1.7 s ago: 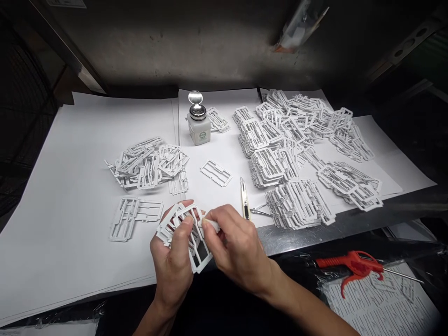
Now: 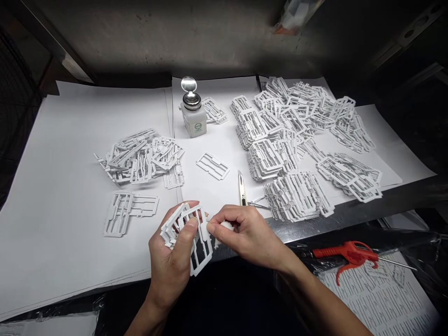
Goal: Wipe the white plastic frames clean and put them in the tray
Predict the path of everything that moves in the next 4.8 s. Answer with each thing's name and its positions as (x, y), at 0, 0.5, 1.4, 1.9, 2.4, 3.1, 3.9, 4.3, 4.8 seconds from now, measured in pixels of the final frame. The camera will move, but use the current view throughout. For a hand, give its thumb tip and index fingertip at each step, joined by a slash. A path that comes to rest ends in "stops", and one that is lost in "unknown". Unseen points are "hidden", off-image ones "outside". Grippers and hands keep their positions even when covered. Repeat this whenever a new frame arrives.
stack of white plastic frames: (181, 231) (177, 213) (170, 203) (185, 184) (197, 169) (188, 198) (190, 215) (199, 224) (200, 229)
small white wiping cloth: (225, 227) (223, 233) (223, 227) (291, 256) (344, 279) (248, 231) (248, 230) (261, 241) (363, 303)
white plastic frame: (199, 241) (194, 213) (197, 195) (357, 267) hidden hidden hidden hidden hidden
white plastic frame: (212, 166) (212, 166) (212, 166) (212, 166) (212, 166) (217, 211) (221, 222) (229, 229) (323, 282)
left hand: (194, 216)/(193, 205) (185, 198)/(186, 183) (173, 180)/(181, 174) unknown
right hand: (212, 226)/(208, 233) (212, 217)/(208, 220) (218, 211)/(217, 220) (373, 279)/(378, 299) (336, 254)/(322, 253) (244, 212)/(239, 215) (241, 210)/(238, 221) (255, 216)/(248, 228) (346, 271)/(342, 287)

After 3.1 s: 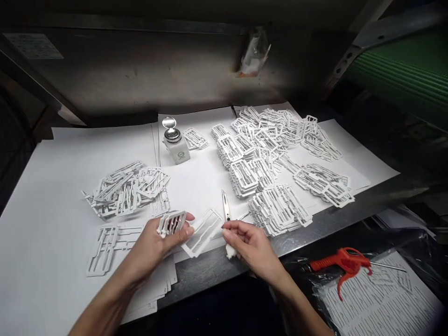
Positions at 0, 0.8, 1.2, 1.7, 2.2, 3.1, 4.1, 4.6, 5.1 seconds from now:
stack of white plastic frames: (171, 224) (174, 241) (182, 249) (185, 255) (187, 261) (84, 277) (153, 259) stops
small white wiping cloth: (230, 251) (229, 250) (242, 260) (353, 317) (333, 286) (163, 276) (204, 220) (202, 239) (211, 250)
white plastic frame: (202, 233) (206, 245) (215, 252) (316, 299) hidden hidden hidden hidden hidden
white plastic frame: (102, 250) (102, 250) (102, 250) (102, 250) (102, 250) (110, 256) (186, 254) (187, 246) (186, 241)
left hand: (193, 227)/(192, 216) (196, 241)/(193, 231) (206, 248)/(201, 235) unknown
right hand: (225, 232)/(222, 235) (221, 230)/(221, 242) (234, 235)/(231, 248) (331, 283)/(334, 302) (320, 266)/(313, 269) (146, 259)/(148, 257) (199, 220)/(195, 214) (204, 240)/(199, 236) (207, 251)/(203, 254)

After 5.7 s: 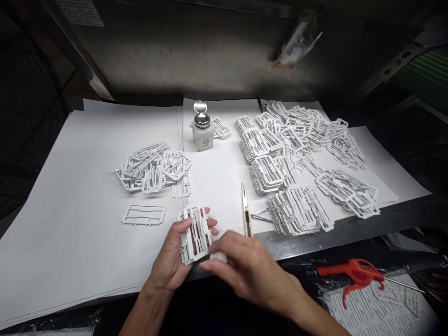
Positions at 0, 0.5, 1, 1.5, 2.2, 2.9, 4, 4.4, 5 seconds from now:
stack of white plastic frames: (194, 235) (198, 240) (193, 233) (194, 231) (96, 260) (146, 241) (171, 241) (166, 237) (165, 237)
small white wiping cloth: (218, 257) (214, 212) (227, 238) (204, 258) (208, 254) (213, 251) (213, 215) (223, 251) (223, 242)
white plastic frame: (143, 215) (143, 215) (143, 215) (143, 215) (143, 213) (180, 235) (200, 242) (194, 233) (193, 232)
left hand: (193, 218)/(206, 211) (196, 223)/(210, 219) (190, 216)/(206, 210) (190, 215)/(203, 208) (104, 244)/(108, 230) (167, 228)/(164, 218) (192, 229)/(189, 218) (187, 224)/(182, 215) (186, 224)/(180, 213)
right hand: (212, 256)/(212, 253) (214, 214)/(209, 212) (228, 239)/(222, 236) (206, 261)/(199, 263) (158, 225)/(164, 202) (199, 249)/(207, 236) (211, 217)/(210, 213) (218, 255)/(215, 255) (219, 243)/(218, 243)

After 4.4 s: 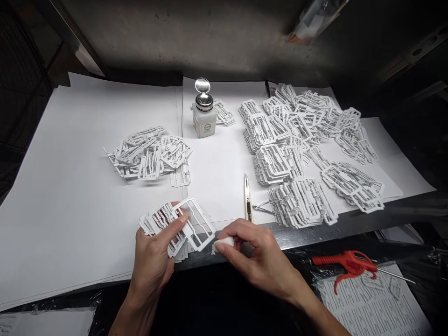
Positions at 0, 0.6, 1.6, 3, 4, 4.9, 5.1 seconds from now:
stack of white plastic frames: (164, 228) (163, 228) (167, 227) (165, 226) (173, 215) (184, 227) (186, 227)
small white wiping cloth: (224, 243) (225, 233) (199, 224) (229, 228) (226, 241) (217, 198) (208, 200)
white plastic frame: (194, 224) (192, 223) (190, 215) (198, 219) (200, 210) (182, 226) (185, 225)
left hand: (186, 215)/(181, 205) (185, 214)/(179, 203) (187, 210)/(184, 202) (188, 213)/(185, 202) (190, 202)/(191, 195) (177, 207)/(200, 205) (178, 205)/(199, 204)
right hand: (219, 247)/(215, 247) (220, 234)/(219, 235) (203, 232)/(198, 231) (227, 221)/(228, 223) (222, 227)/(224, 235) (212, 198)/(209, 196) (210, 202)/(208, 197)

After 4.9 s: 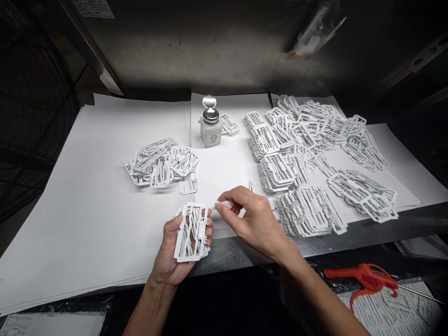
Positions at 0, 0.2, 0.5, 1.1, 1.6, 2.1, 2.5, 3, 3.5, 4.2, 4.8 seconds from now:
stack of white plastic frames: (192, 233) (194, 233) (195, 233) (196, 229) (189, 225) (189, 223) (188, 222) (188, 224) (163, 232) (158, 228) (174, 236)
small white wiping cloth: (223, 205) (214, 207) (224, 204) (215, 231) (216, 242) (213, 246) (214, 243) (211, 244) (193, 193) (211, 263) (220, 214)
white plastic frame: (191, 231) (193, 231) (194, 231) (195, 227) (188, 221) (191, 217) hidden hidden hidden hidden hidden
white plastic frame: hidden hidden hidden hidden hidden (184, 160) (184, 160) (184, 160) (184, 160) (192, 224) (204, 233)
left hand: (185, 214)/(206, 212) (187, 212)/(206, 211) (189, 211)/(209, 211) (189, 209)/(206, 207) (181, 205)/(201, 200) (182, 204)/(194, 198) (188, 204)/(196, 200) (163, 202)/(195, 199) (170, 215)/(174, 203) (175, 219)/(177, 209) (200, 230)/(197, 213)
right hand: (218, 206)/(216, 204) (216, 209)/(214, 204) (222, 206)/(218, 201) (212, 232)/(205, 227) (218, 244)/(210, 244) (206, 248)/(205, 243) (209, 241)/(207, 228) (205, 244)/(199, 235) (184, 180)/(189, 190) (194, 247)/(206, 255) (214, 217)/(212, 210)

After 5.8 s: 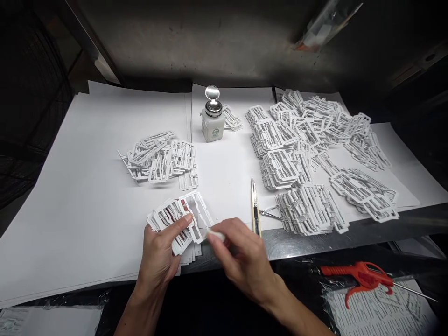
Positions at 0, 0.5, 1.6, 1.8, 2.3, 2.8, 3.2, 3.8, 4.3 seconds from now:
stack of white plastic frames: (170, 223) (168, 222) (183, 233) (187, 238) (187, 233) (187, 230) (188, 232) (189, 232) (185, 229)
small white wiping cloth: (216, 236) (221, 241) (224, 198) (190, 201) (195, 199) (221, 203) (219, 200) (221, 204) (220, 212)
white plastic frame: (198, 216) (196, 214) (187, 226) (190, 230) (191, 228) (190, 224) (192, 226) (193, 228) (188, 222)
left hand: (194, 214)/(188, 200) (192, 213)/(186, 202) (175, 212)/(195, 209) (180, 213)/(192, 213) (183, 211)/(199, 207) (183, 208)/(201, 207) (186, 212)/(200, 207) (186, 213)/(200, 209) (178, 208)/(194, 205)
right hand: (219, 236)/(213, 233) (217, 238)/(213, 243) (222, 199)/(219, 192) (194, 204)/(187, 197) (203, 201)/(196, 198) (220, 201)/(216, 201) (213, 200)/(210, 201) (217, 201)/(215, 204) (217, 211)/(214, 213)

